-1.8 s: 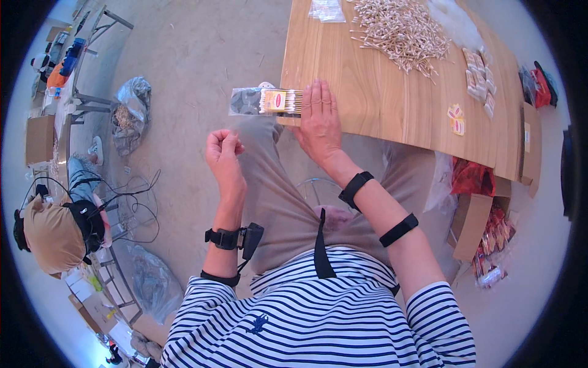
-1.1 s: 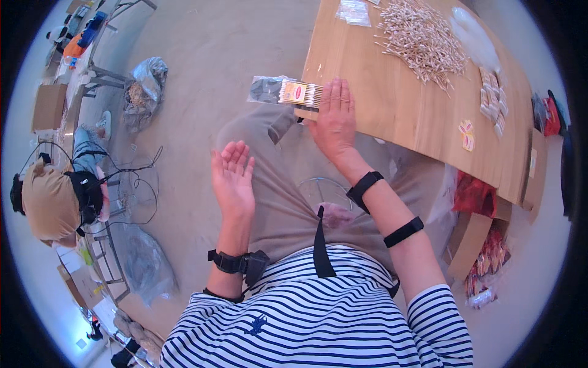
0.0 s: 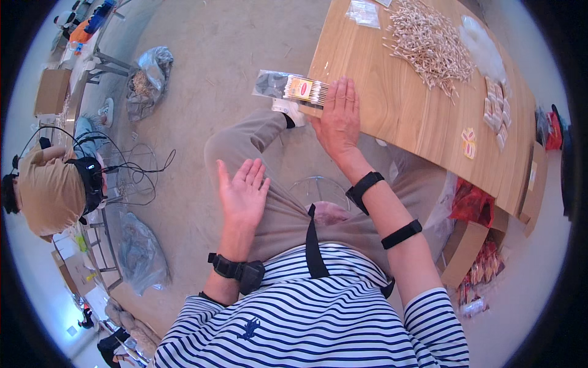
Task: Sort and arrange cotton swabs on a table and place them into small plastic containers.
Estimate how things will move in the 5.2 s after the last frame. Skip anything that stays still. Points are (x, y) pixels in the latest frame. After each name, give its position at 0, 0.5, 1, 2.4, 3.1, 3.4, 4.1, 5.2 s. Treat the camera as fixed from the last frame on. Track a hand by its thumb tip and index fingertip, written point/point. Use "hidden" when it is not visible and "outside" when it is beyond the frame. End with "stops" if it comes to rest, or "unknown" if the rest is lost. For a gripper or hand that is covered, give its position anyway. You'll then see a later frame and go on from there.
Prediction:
left hand: (217, 161)/(251, 161) (273, 148)/(302, 152) (313, 119)/(343, 113) (278, 147)/(326, 158) (264, 134)/(266, 124) (265, 132)/(262, 120) (280, 80)/(286, 88) (291, 78)/(289, 79)
right hand: (310, 119)/(335, 83) (312, 116)/(335, 83) (327, 107)/(335, 82) (319, 118)/(336, 80) stops

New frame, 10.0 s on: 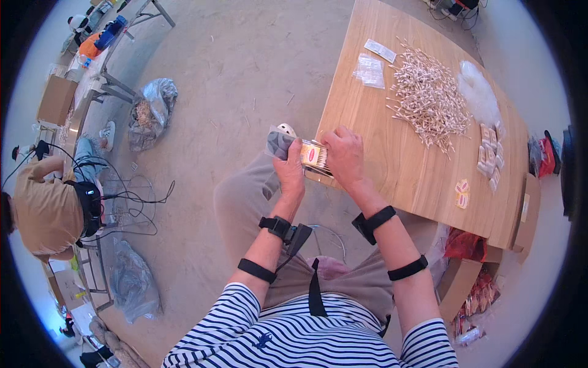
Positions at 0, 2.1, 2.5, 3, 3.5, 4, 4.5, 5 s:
left hand: (298, 139)/(299, 141) (296, 139)/(299, 140) (295, 139)/(298, 140) (283, 138)/(290, 141) (290, 138)/(288, 137) (290, 137)/(289, 135) (289, 137)/(286, 135) (302, 142)/(298, 139)
right hand: (327, 143)/(325, 143) (311, 186)/(340, 150) (308, 184)/(334, 149) (308, 182)/(334, 147) (307, 182)/(332, 146) (307, 180)/(330, 146) (311, 186)/(341, 150) (313, 185)/(342, 150)

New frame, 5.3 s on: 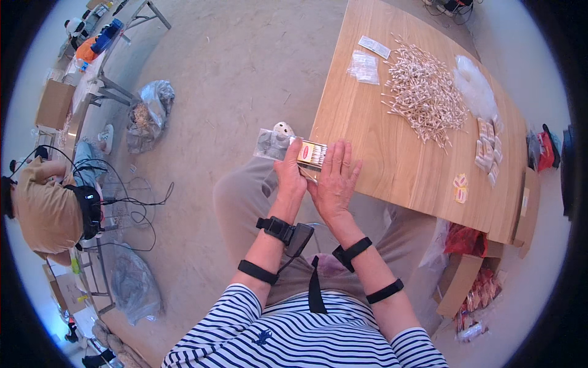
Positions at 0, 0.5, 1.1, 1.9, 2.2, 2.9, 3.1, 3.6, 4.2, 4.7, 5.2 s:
bundle of cotton swabs with yellow label: (311, 153) (302, 151) (292, 145) (289, 146) (295, 149) stops
small clear plastic bag: (277, 145) (278, 145) (267, 139) (266, 141) (274, 143) stops
left hand: (298, 140)/(294, 139) (300, 141)/(297, 139) (283, 131)/(293, 132) (279, 134)/(287, 134) (289, 136)/(293, 135) (268, 131)/(275, 131) (273, 131)/(275, 131) (277, 132)/(278, 131) (273, 131)/(273, 130) (277, 133)/(279, 132) (272, 136)/(282, 136)
right hand: (307, 179)/(332, 145) (314, 173)/(325, 144) (305, 162)/(315, 138) (301, 161)/(312, 138) (310, 167)/(317, 141) (313, 172)/(319, 142) (313, 175)/(320, 141) (307, 180)/(320, 141) unknown

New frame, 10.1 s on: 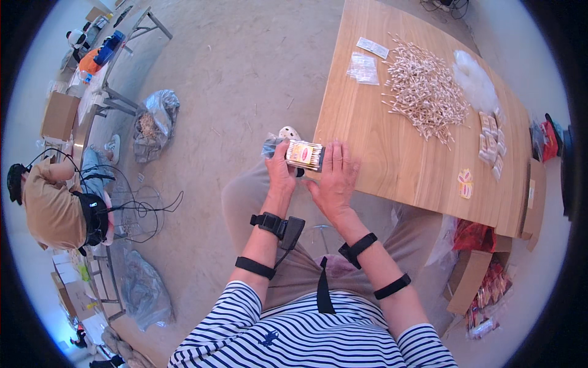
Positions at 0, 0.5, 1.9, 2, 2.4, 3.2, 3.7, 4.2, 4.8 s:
a few loose cotton swabs: hidden hidden hidden hidden hidden hidden (425, 133) (403, 138) (366, 154)
left hand: (287, 141)/(284, 139) (278, 145)/(279, 144) (283, 160)/(282, 160) (283, 159)/(282, 160) (276, 163)/(275, 165) (353, 191)/(348, 189) (376, 196)/(381, 165) (370, 204)/(382, 169) (362, 206)/(376, 176)
right hand: (306, 183)/(327, 144) (306, 183)/(327, 143) (306, 186)/(326, 148) (307, 185)/(326, 148) (312, 186)/(329, 151) (395, 143)/(399, 126) (417, 145)/(427, 131) (396, 149)/(400, 141) (383, 170)/(383, 167)

